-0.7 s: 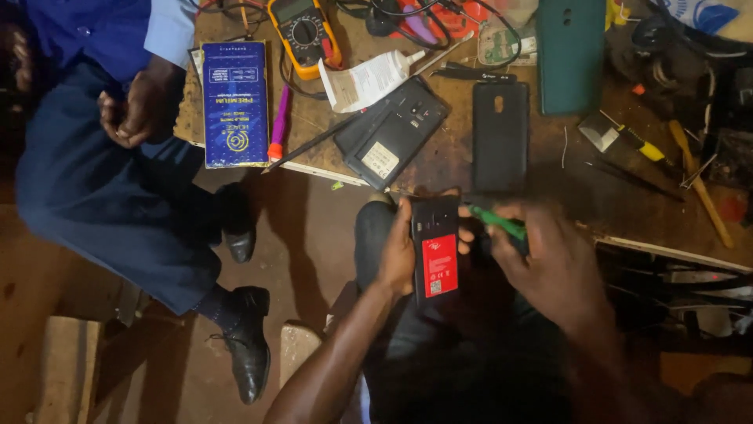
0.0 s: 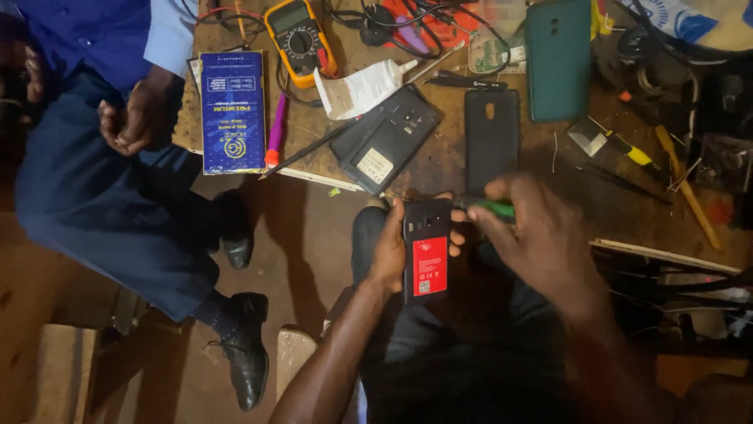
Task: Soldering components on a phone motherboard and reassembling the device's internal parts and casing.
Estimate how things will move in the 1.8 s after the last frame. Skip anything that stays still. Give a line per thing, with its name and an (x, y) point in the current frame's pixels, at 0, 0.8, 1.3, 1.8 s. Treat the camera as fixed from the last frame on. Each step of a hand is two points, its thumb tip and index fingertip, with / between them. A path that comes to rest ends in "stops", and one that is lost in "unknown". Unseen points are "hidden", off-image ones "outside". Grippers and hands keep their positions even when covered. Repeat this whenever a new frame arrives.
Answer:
green-handled soldering iron: (487, 208) (484, 207) (479, 208) (511, 210)
right hand: (473, 214)/(492, 193) (473, 217)/(493, 199) (473, 216)/(490, 199) (530, 221)/(548, 203)

